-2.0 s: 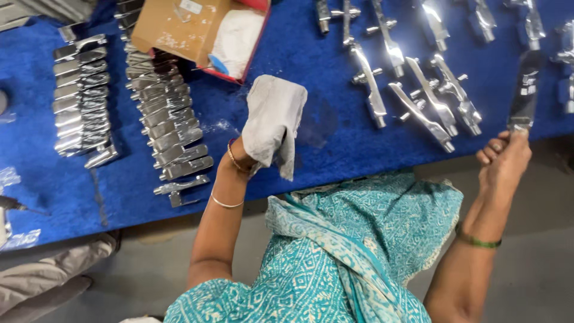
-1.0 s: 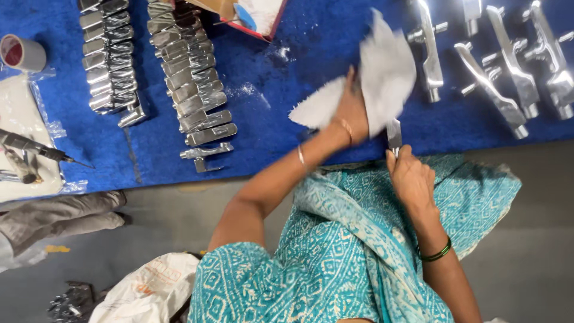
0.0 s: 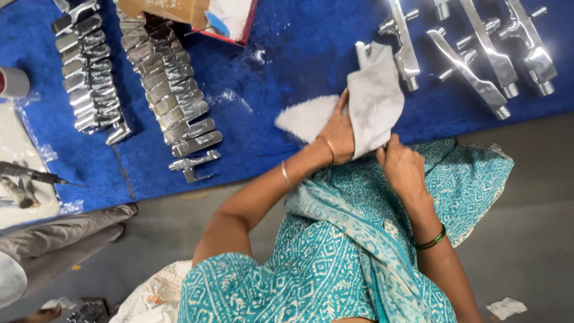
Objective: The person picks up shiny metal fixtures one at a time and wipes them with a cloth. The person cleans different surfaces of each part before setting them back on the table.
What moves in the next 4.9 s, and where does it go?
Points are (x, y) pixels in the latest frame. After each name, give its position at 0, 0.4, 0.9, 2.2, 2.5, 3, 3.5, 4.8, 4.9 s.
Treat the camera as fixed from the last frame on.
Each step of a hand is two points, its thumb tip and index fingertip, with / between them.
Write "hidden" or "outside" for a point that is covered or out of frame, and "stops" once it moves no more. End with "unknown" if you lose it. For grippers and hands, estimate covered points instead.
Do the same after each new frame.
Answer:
white wiping cloth: (370, 106) (367, 78) (370, 94) (352, 82) (382, 69) (383, 68) (391, 75) (381, 80) (388, 90)
long chrome fixture: (370, 81) (385, 121) (380, 92) (393, 97) (389, 122) (397, 129) (406, 131) (414, 131) (415, 132)
left hand: (374, 138)/(381, 116) (380, 113)/(388, 92) (374, 107)/(382, 86) (364, 60)/(380, 39) (391, 64)/(404, 39) (395, 76)/(409, 52) (404, 77)/(418, 53) (404, 91)/(417, 74) (407, 98)/(419, 82)
right hand: (379, 146)/(393, 145) (379, 141)/(395, 142) (378, 140)/(395, 141) (394, 133)/(392, 122) (377, 151)/(384, 139) (386, 161)/(390, 151) (395, 165)/(399, 153) (431, 161)/(393, 167) (434, 160)/(394, 166)

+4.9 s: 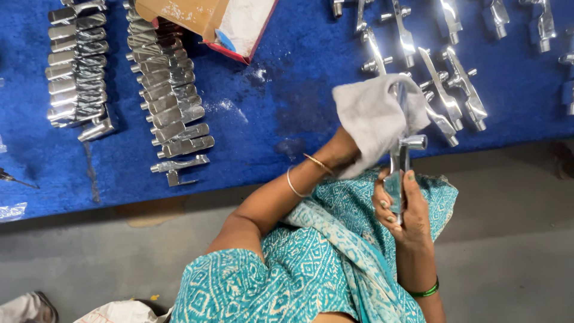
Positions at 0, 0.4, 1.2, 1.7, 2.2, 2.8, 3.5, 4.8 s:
white wiping cloth: (375, 115) (353, 107) (348, 105) (378, 154) (377, 157) (376, 154) (382, 159) (360, 117)
long chrome fixture: (399, 148) (389, 129) (392, 105) (406, 99) (405, 98) (410, 101) (403, 103) (397, 122)
left hand: (391, 122)/(399, 111) (373, 103)/(379, 93) (364, 105)/(368, 99) (388, 125)/(390, 117) (388, 129)/(391, 120) (390, 149)/(395, 143) (394, 147)/(400, 140) (400, 129)/(402, 118)
right hand: (414, 171)/(381, 176) (406, 169)/(379, 181) (382, 173)/(374, 182) (381, 177)/(372, 173) (387, 179)/(376, 177) (398, 177)/(386, 189) (403, 187)/(390, 209) (385, 162)/(397, 171)

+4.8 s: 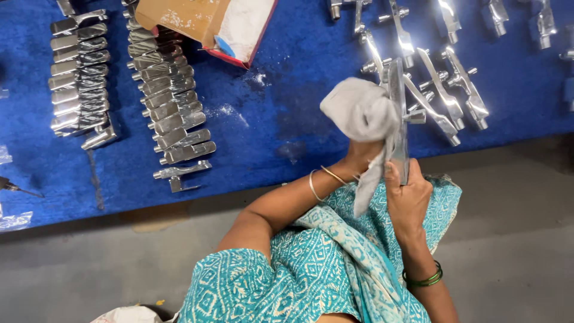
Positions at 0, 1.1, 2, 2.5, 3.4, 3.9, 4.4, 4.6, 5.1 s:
white wiping cloth: (361, 117) (363, 104) (365, 109) (333, 116) (320, 117) (335, 110) (258, 97) (189, 68) (218, 16)
long chrome fixture: (398, 121) (405, 148) (402, 151) (439, 146) (511, 93) stops
long chrome fixture: (570, 67) (570, 67) (570, 67) (570, 67) (570, 67) outside (477, 73) (421, 74) (315, 115)
left hand: (401, 127)/(404, 116) (386, 125)/(392, 111) (385, 113)/(386, 97) (347, 106)/(348, 94) (326, 102)/(326, 90) (296, 110)/(296, 96) (239, 116)/(238, 99) (205, 93)/(205, 76) (250, 23)/(237, 6)
right hand: (387, 161)/(399, 170) (401, 173)/(405, 183) (397, 182)/(418, 169) (454, 176)/(474, 159) (537, 117)/(573, 117) outside/(552, 95) (542, 117)/(526, 124) (470, 117)/(451, 135) (354, 142)/(355, 149)

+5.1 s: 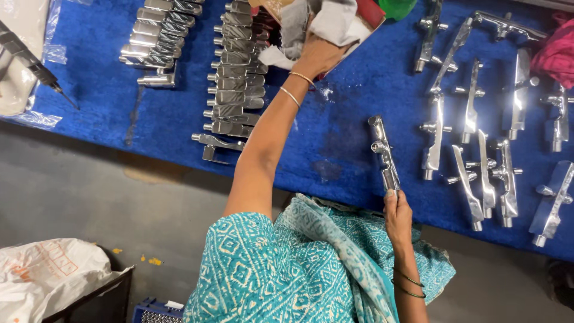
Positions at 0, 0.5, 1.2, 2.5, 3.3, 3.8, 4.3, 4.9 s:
white wiping cloth: (323, 22) (315, 17) (302, 41) (383, 167) (378, 153) (368, 119) (405, 157) (419, 165)
long chrome fixture: (384, 154) (384, 159) (390, 157) (406, 160) (404, 163) (434, 152) (422, 136) (450, 143)
left hand: (348, 43)/(343, 22) (339, 24)/(332, 2) (305, 46)/(298, 28) (377, 187)/(393, 174) (374, 180)/(388, 163) (374, 126)/(382, 127) (425, 157)/(432, 150) (440, 162)/(449, 152)
right hand: (392, 190)/(387, 197) (386, 193)/(384, 198) (394, 189)/(391, 193) (382, 199)/(390, 203) (379, 197)/(389, 203) (418, 193)/(405, 201) (404, 191)/(397, 197) (413, 203)/(399, 212)

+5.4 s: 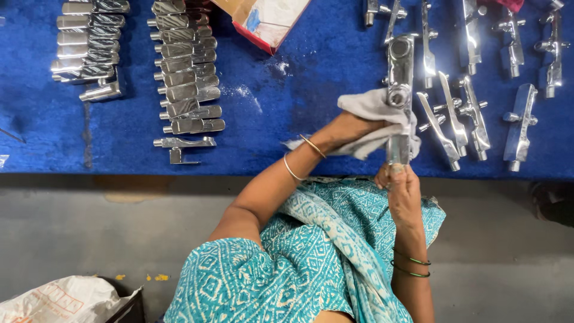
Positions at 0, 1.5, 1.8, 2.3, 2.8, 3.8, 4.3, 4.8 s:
white wiping cloth: (375, 118) (376, 117) (376, 117) (355, 123) (345, 125) (363, 115) (355, 103) (355, 106)
long chrome fixture: (399, 99) (410, 93) (404, 97) (365, 109) (373, 115) (361, 122) (361, 128) (363, 131)
left hand: (395, 111)/(405, 104) (389, 117)/(401, 112) (389, 106)/(398, 103) (373, 121)/(378, 122) (363, 114)/(358, 129) (365, 151)/(378, 136) (370, 133)/(375, 114) (363, 137)/(364, 126)
right hand: (399, 165)/(388, 175) (404, 156)/(388, 171) (392, 157)/(382, 170) (366, 153)/(376, 156) (371, 154)/(370, 160) (371, 157)/(381, 161) (365, 159)/(377, 162) (365, 157)/(377, 160)

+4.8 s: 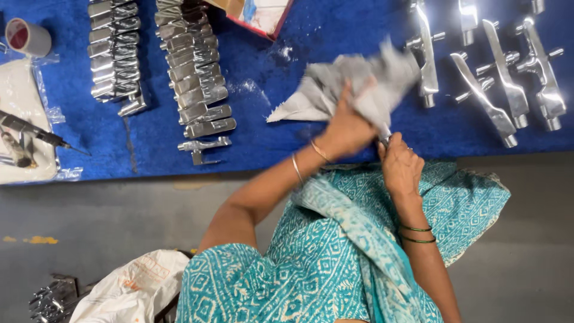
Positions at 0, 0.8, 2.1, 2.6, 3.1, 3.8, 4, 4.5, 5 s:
white wiping cloth: (363, 85) (346, 39) (324, 66) (386, 62) (395, 75) (388, 68) (389, 90) (390, 87) (389, 98)
long chrome fixture: (375, 112) (370, 101) (391, 92) (400, 117) (412, 123) (412, 122) (426, 119) (424, 120) (421, 126)
left hand: (375, 120)/(376, 106) (363, 58)/(360, 37) (333, 65)/(344, 63) (406, 56)/(413, 45) (414, 72)/(423, 65) (408, 57)/(417, 49) (413, 100)/(421, 100) (416, 98)/(424, 99) (411, 101)/(418, 103)
right hand: (380, 141)/(394, 143) (378, 142)/(393, 146) (393, 134)/(391, 138) (377, 159)/(390, 155) (387, 165)/(398, 162) (388, 171)/(402, 164) (400, 170)/(412, 166) (397, 171)/(409, 166) (397, 174)/(411, 168)

